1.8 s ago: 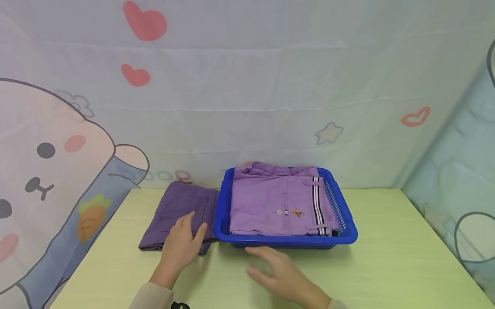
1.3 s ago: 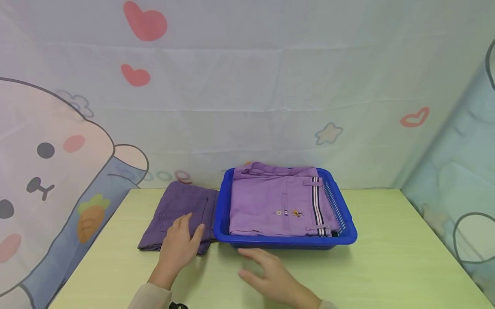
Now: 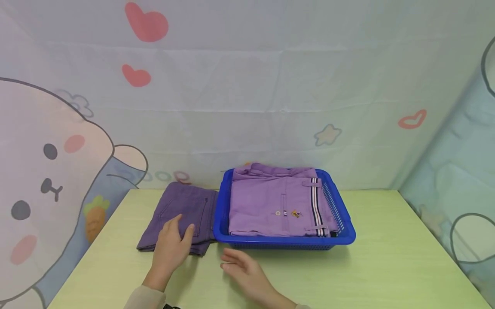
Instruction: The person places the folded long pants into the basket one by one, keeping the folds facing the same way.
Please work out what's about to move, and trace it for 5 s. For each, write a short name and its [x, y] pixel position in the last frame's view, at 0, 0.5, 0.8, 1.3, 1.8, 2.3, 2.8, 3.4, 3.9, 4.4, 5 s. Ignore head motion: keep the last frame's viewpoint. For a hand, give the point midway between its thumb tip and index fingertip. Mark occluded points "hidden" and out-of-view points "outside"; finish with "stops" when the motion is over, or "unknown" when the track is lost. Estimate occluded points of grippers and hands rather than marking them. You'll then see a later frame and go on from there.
left hand: [189, 215] [182, 217] [178, 218] [175, 219] [171, 220] [169, 221] unknown

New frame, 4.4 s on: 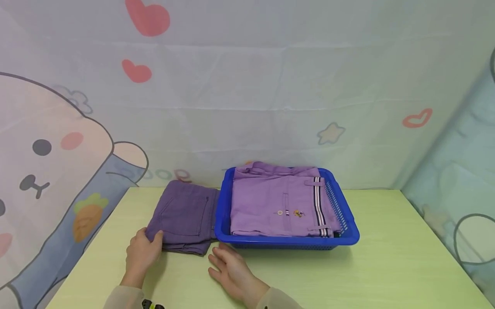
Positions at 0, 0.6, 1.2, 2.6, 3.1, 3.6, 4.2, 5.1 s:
folded dark purple pants: [181, 216] [181, 216] [181, 216] [182, 216] [182, 219] [179, 228] [176, 239] [174, 240]
left hand: [157, 225] [154, 227] [151, 226] [153, 228] [154, 232] [151, 238] [149, 256] [150, 246]
right hand: [219, 241] [220, 241] [219, 239] [216, 237] [217, 237] [216, 240] [209, 239] [204, 238]

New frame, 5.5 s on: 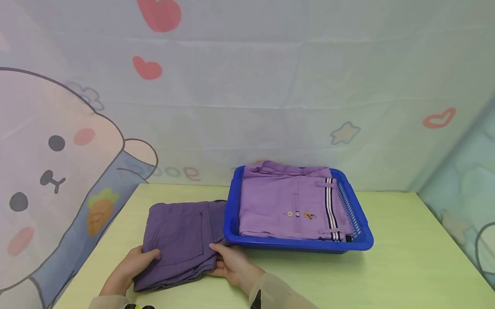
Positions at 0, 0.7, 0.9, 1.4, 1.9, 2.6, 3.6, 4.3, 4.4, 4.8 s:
folded dark purple pants: [182, 243] [181, 245] [181, 245] [180, 245] [177, 246] [171, 248] [169, 245] [168, 244] stops
left hand: [162, 245] [165, 241] [166, 240] [162, 240] [158, 240] [152, 243] [147, 241] [145, 240] stops
right hand: [210, 240] [211, 241] [212, 242] [210, 239] [206, 238] [198, 239] [195, 238] [194, 236] stops

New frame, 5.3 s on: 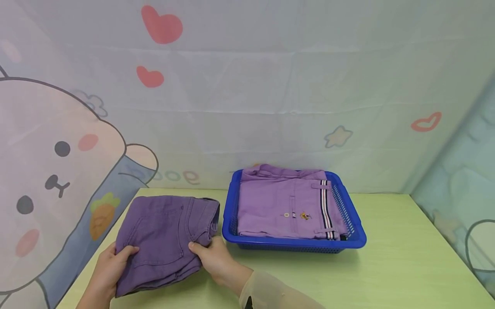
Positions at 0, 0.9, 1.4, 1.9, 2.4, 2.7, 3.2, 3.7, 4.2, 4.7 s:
folded dark purple pants: [166, 242] [165, 239] [166, 237] [167, 236] [168, 236] [169, 236] [169, 235] [169, 234] [171, 233] [173, 233]
left hand: [142, 238] [142, 235] [142, 234] [143, 232] [145, 232] [145, 232] [146, 231] stops
right hand: [191, 235] [192, 230] [193, 228] [194, 228] [194, 228] [194, 228] [195, 227] [195, 227] [197, 226] [200, 225]

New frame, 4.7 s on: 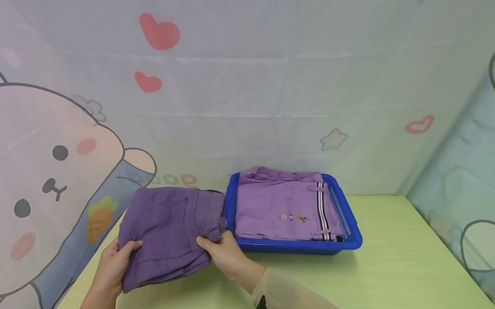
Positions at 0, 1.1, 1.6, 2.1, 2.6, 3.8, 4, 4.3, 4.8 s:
folded dark purple pants: [171, 235] [176, 231] [176, 231] [178, 231] [181, 230] [186, 228] [187, 227] [190, 226] [193, 226]
left hand: [147, 232] [151, 228] [152, 227] [153, 227] [155, 225] [161, 223] [162, 223] [164, 222] [167, 220]
right hand: [198, 228] [202, 223] [204, 222] [206, 222] [208, 221] [214, 221] [215, 220] [218, 219] [221, 218]

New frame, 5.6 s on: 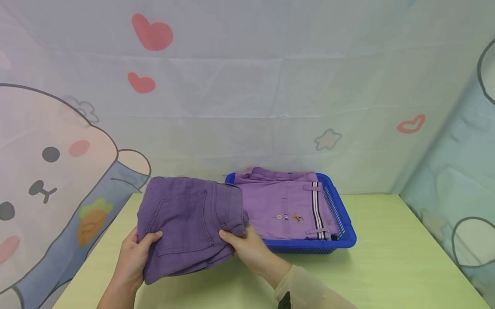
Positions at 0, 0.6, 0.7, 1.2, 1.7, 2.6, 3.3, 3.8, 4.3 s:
folded dark purple pants: [191, 226] [194, 226] [195, 226] [197, 224] [202, 224] [210, 223] [217, 221] [221, 221] [225, 220]
left hand: [166, 220] [169, 221] [169, 220] [172, 219] [176, 219] [183, 216] [190, 214] [193, 214] [197, 214]
right hand: [220, 219] [223, 217] [223, 217] [225, 217] [229, 217] [237, 217] [242, 216] [245, 217] [249, 216]

